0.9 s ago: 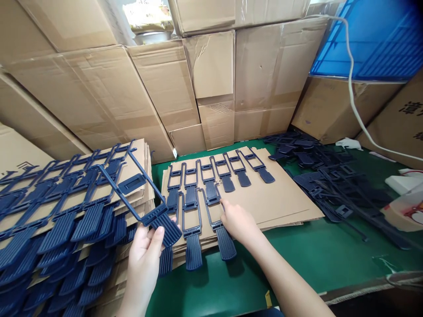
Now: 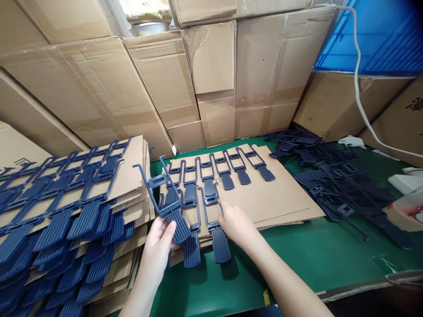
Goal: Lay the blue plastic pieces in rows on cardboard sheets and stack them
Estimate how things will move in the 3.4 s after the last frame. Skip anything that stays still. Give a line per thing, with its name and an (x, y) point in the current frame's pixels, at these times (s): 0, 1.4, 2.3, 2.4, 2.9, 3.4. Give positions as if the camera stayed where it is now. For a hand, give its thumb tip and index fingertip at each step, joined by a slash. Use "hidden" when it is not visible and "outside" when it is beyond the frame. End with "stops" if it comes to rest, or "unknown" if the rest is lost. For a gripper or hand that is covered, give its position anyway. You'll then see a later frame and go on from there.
blue plastic pedal piece: (167, 201) (194, 214) (241, 214) (237, 214) (235, 213) (233, 211)
left hand: (176, 220)/(173, 210) (199, 227)/(199, 216) (226, 259)/(233, 236) (228, 265)/(232, 238) (212, 254)/(228, 237) (210, 251)/(227, 235)
right hand: (226, 214)/(219, 201) (215, 204)/(211, 202) (246, 205)/(240, 193) (246, 205)/(239, 193) stops

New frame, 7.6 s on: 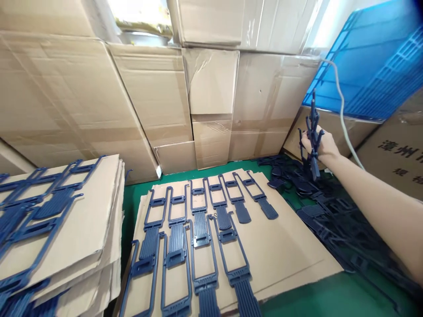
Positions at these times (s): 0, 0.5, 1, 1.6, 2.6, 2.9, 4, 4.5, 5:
bunch of blue plastic pieces: (313, 139) (336, 145) (331, 188) (358, 240) (363, 245) (360, 242) (359, 243) (362, 244) (362, 250)
blue plastic pedal piece: hidden (276, 202) (273, 210) (267, 197) (276, 253) (277, 268) (271, 264) (265, 257) (268, 264)
right hand: (303, 136)/(303, 137) (307, 138)/(302, 137) (302, 170)/(296, 166) (341, 205)/(341, 209) (340, 221)/(335, 218) (335, 220)/(330, 218) (333, 221)/(327, 217) (334, 222)/(330, 219) (329, 227)/(323, 223)

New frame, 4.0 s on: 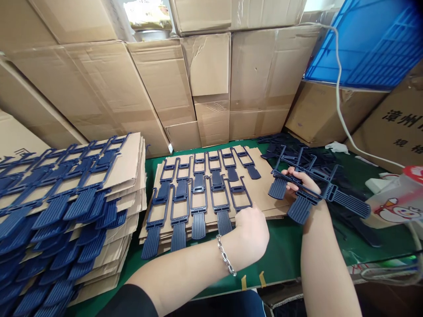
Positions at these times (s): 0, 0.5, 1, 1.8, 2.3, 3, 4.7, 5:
bunch of blue plastic pieces: (309, 188) (309, 187) (305, 189) (232, 216) (219, 228) (209, 200) (189, 192) (187, 191)
blue plastic pedal piece: hidden hidden hidden hidden hidden (203, 216) (261, 207) (273, 200)
left hand: (252, 227)/(255, 207) (249, 227)/(254, 203) (259, 225)/(258, 204) (231, 227)/(233, 202) (216, 239)/(226, 215) (214, 215)/(218, 211) (205, 201)/(202, 188) (204, 200)/(199, 188)
right hand: (292, 173)/(292, 172) (291, 173)/(291, 173) (285, 175)/(284, 175) (210, 196)/(212, 186) (206, 214)/(211, 195) (225, 245)/(223, 217) (268, 230)/(276, 225) (282, 220)/(286, 206)

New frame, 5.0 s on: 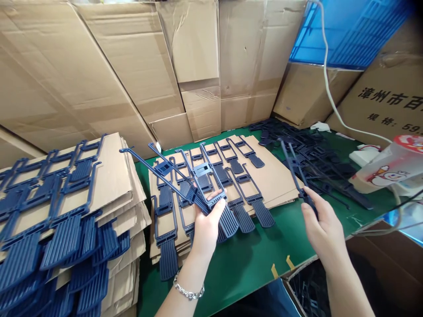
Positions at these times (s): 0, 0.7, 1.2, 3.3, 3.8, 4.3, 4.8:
blue plastic pedal piece: (236, 201) (236, 201) (236, 201) (236, 201) (236, 201) (236, 201) (245, 208)
blue plastic pedal piece: (215, 214) (215, 214) (215, 214) (215, 214) (215, 214) (215, 214) (224, 221)
blue plastic pedal piece: (254, 195) (254, 195) (254, 195) (254, 195) (254, 195) (254, 195) (263, 201)
blue plastic pedal piece: (299, 187) (276, 185) (274, 182) (286, 193) (286, 193) (286, 193) (293, 197)
cardboard sheet: (225, 182) (225, 182) (225, 182) (225, 182) (233, 188) (234, 187) (236, 190)
left hand: (222, 199)/(211, 188) (220, 197)/(211, 187) (230, 201)/(224, 194) (152, 278)/(160, 266) (153, 248)/(151, 231) (147, 255)/(151, 236) (147, 274)/(150, 251)
right hand: (305, 204)/(302, 189) (283, 196)/(281, 186) (277, 192)/(276, 183) (276, 170)/(281, 170) (289, 175)/(294, 174) (283, 169)/(291, 170) unknown

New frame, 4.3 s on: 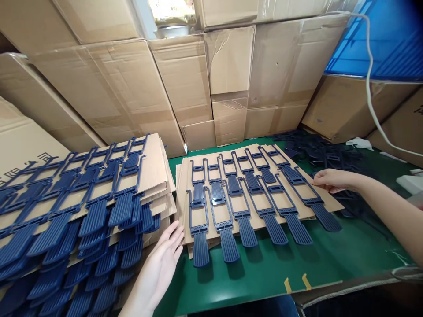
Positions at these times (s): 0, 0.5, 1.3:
blue plastic pedal piece: (266, 210) (270, 214) (278, 223)
blue plastic pedal piece: (241, 212) (246, 219) (253, 231)
blue plastic pedal piece: (287, 209) (291, 212) (301, 220)
blue plastic pedal piece: (311, 199) (316, 202) (327, 208)
cardboard sheet: (252, 191) (255, 195) (259, 201)
left hand: (173, 234)/(175, 220) (172, 250)/(173, 233) (200, 261)/(190, 242)

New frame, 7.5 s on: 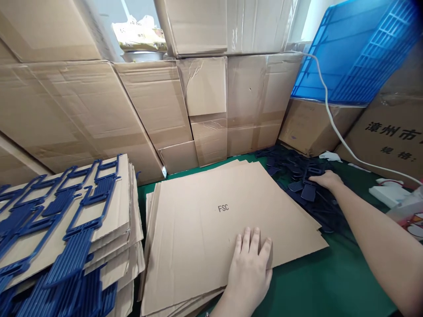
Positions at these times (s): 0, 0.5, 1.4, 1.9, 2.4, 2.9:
bunch of blue plastic pieces: (305, 183) (309, 161) (239, 198) (230, 198) (241, 194) (243, 193)
left hand: (272, 264)/(271, 239) (273, 263)/(271, 239) (276, 266)/(260, 233) (275, 269)/(260, 233) (276, 256)/(256, 223) (231, 207)/(224, 197)
right hand: (308, 175)/(325, 174) (308, 154)/(318, 159) (236, 189)/(243, 180) (234, 207)/(236, 191) (248, 200)/(250, 192) (243, 208)/(248, 194)

